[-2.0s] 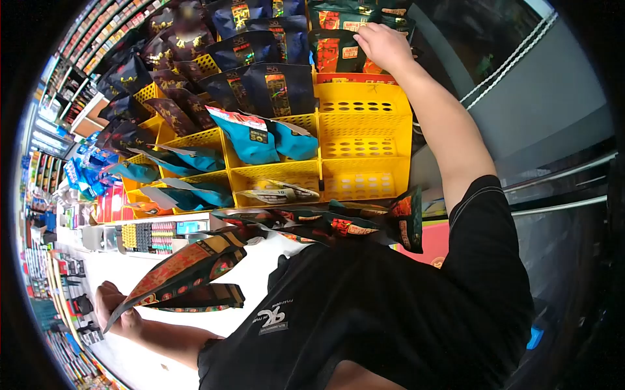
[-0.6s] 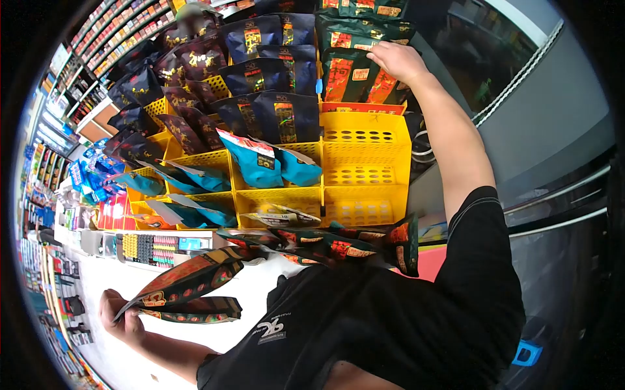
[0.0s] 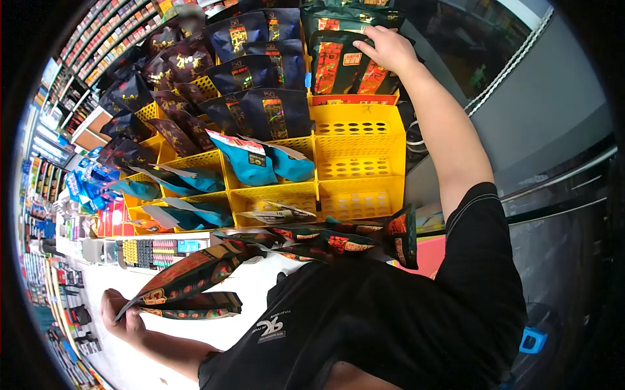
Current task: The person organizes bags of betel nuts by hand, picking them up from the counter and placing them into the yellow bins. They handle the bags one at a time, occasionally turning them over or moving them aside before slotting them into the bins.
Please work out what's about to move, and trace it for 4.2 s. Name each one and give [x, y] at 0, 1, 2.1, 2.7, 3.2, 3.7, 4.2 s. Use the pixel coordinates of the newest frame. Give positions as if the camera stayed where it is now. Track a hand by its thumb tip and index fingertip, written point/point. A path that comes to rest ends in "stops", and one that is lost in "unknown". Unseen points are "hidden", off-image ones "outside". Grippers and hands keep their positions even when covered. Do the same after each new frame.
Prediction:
pair of green betel nut bags: [190, 280] [194, 281] [186, 325] [122, 341] [143, 284] [131, 282] [148, 263]
green betel nut bag with red label: [338, 63] [337, 48] [244, 255] [290, 203] [307, 188] [337, 161] [320, 171]
green betel nut bag with red label: [379, 74] [397, 66] [340, 197] [364, 204] [388, 185] [395, 180] [380, 192]
left hand: [135, 305]/[127, 304] [135, 302]/[128, 302] [131, 343]/[127, 330] [113, 320]/[124, 321] [122, 260]/[132, 262] [115, 254]/[123, 254] [129, 254]/[135, 251]
right hand: [356, 43]/[366, 35] [357, 3]/outside [419, 51]/[405, 38] [457, 121]/[466, 102] [484, 114]/[489, 108] [479, 114]/[487, 107] [456, 101]/[468, 96]

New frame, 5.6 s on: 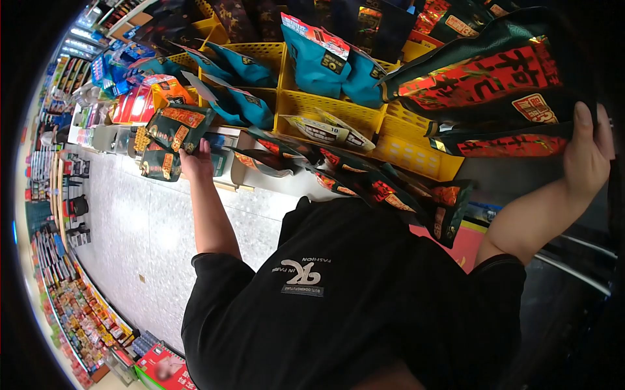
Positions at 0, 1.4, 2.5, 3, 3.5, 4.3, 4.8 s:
pair of green betel nut bags: [173, 139] [168, 137] [152, 131] [166, 132] [168, 133] [145, 149] [145, 149]
green betel nut bag with red label: [483, 78] [488, 83] [477, 77] [477, 81] [479, 80] [393, 86] [324, 95]
green betel nut bag with red label: [503, 144] [501, 151] [496, 145] [495, 147] [494, 148] [471, 160] [501, 112]
left hand: [178, 150]/[186, 140] [177, 140]/[183, 135] [151, 147]/[155, 145] [181, 135]/[186, 129] [179, 142]/[193, 134] [375, 148]/[370, 125] [310, 178]/[305, 87]
right hand: [576, 102]/[575, 89] [575, 111]/[574, 92] [566, 97]/[565, 82] [562, 101]/[562, 86] [557, 100]/[560, 89] [493, 66]/[528, 83] [508, 43]/[524, 67]

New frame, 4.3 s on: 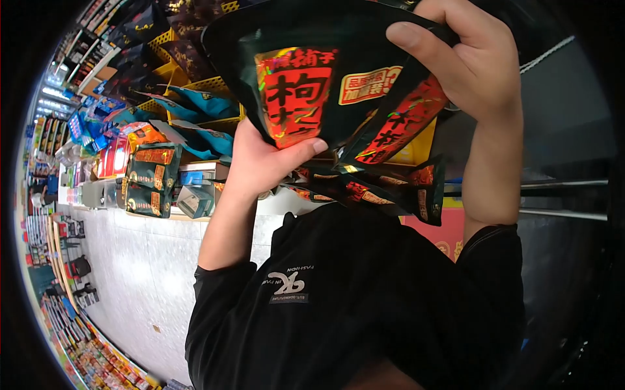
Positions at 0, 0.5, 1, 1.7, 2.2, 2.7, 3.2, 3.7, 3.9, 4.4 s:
green betel nut bag with red label: [312, 83] [263, 109] [258, 105] [148, 159] [154, 157] [155, 158] [159, 159] [151, 163] [142, 166] [136, 96]
green betel nut bag with red label: [400, 122] [420, 69] hidden hidden hidden hidden hidden hidden hidden [154, 179]
left hand: [322, 144]/[312, 125] [267, 184]/[248, 107] [237, 174]/[219, 140] [146, 163]/[148, 164] [155, 160]/[147, 173] [148, 163]/[150, 169] [148, 164]/[150, 169] [139, 170]/[143, 167] [128, 178]/[133, 175] [123, 180]/[113, 120]
right hand: [387, 29]/[432, 30] [400, 2]/[428, 18] [461, 27]/outside [465, 60]/[451, 46] [420, 60]/[423, 55] [394, 134]/[390, 117] [402, 146]/[399, 128] [403, 147]/[401, 129] [405, 146]/[402, 129] [369, 107]/[347, 44]

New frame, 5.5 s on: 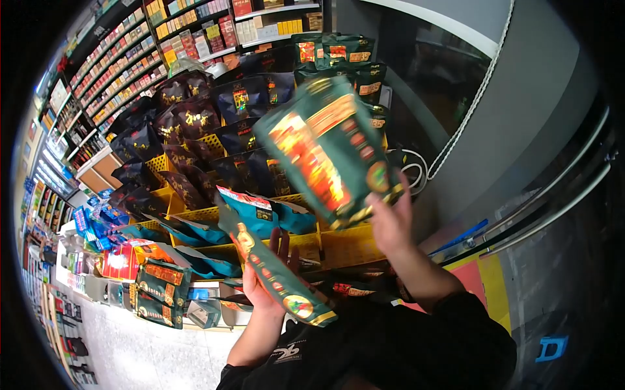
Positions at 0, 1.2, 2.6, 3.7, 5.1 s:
green betel nut bag with red label: [327, 151] hidden [215, 255] [207, 246] [202, 255]
green betel nut bag with red label: [273, 268] hidden [208, 299] [204, 283] [200, 284]
right hand: [366, 201]/[380, 168] [339, 114]/[353, 111] [351, 89]/[350, 66] [337, 63]/[345, 57] [341, 41]/[338, 40]

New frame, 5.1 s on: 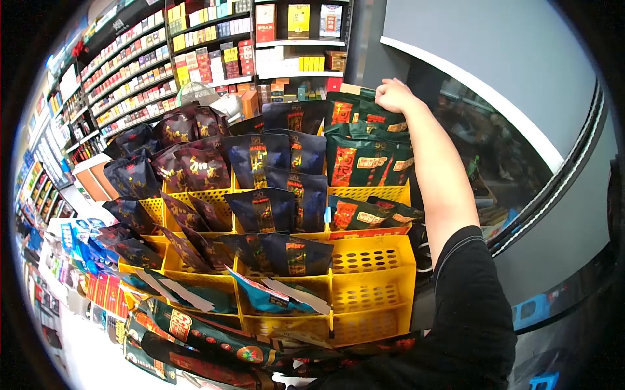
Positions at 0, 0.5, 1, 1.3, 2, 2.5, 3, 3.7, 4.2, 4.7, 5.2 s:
green betel nut bag with red label: [207, 334] [213, 334] [239, 330] [257, 291] [323, 259] [426, 173] [384, 176] [392, 190] [400, 179] stops
green betel nut bag with red label: [205, 365] [205, 365] [226, 374] [250, 355] [313, 333] [288, 347] [267, 357] [311, 285] [373, 178] [348, 155] [367, 179]
left hand: [174, 351]/[182, 329] [180, 340]/[189, 316] [185, 322]/[196, 289] [208, 342]/[223, 307] [269, 345]/[294, 314] unknown
right hand: [379, 100]/[375, 98] [377, 102]/[377, 100] [372, 93]/[377, 86] [333, 273]/[280, 254] [361, 303]/[349, 279] [451, 152]/[453, 139] [376, 172]/[375, 152] [400, 200]/[402, 202] [403, 185]/[397, 184] [390, 191]/[383, 187] [382, 209]/[380, 202]

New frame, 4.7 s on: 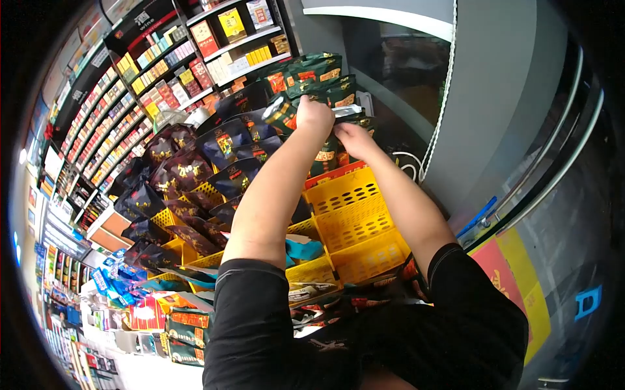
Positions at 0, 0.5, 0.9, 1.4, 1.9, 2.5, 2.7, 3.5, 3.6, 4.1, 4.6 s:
green betel nut bag with red label: [285, 113] [306, 125] [307, 127] [308, 130] [313, 135] stops
green betel nut bag with red label: hidden hidden hidden hidden [370, 289] [371, 289] [366, 264] [331, 198] stops
green betel nut bag with red label: hidden hidden hidden hidden hidden [335, 299] [335, 298] [326, 292] [319, 285] [358, 172] [398, 171]
left hand: [322, 126]/[319, 120] [321, 124]/[298, 109] [324, 130]/[320, 106] [340, 144]/[328, 114] [332, 198]/[326, 185] [329, 305]/[326, 296] [327, 303]/[324, 295] [305, 290]/[308, 284] [297, 280]/[298, 276] [334, 137]/[328, 133] [351, 112]/[360, 116]
right hand: [335, 129]/[332, 129] [339, 147]/[335, 142] [340, 146]/[340, 142] [341, 161]/[345, 160] [351, 169]/[350, 158] [381, 277]/[379, 273] [388, 237]/[385, 231] [339, 172]/[336, 162] [344, 167]/[344, 153] [384, 182]/[401, 148] [415, 164]/[424, 150]

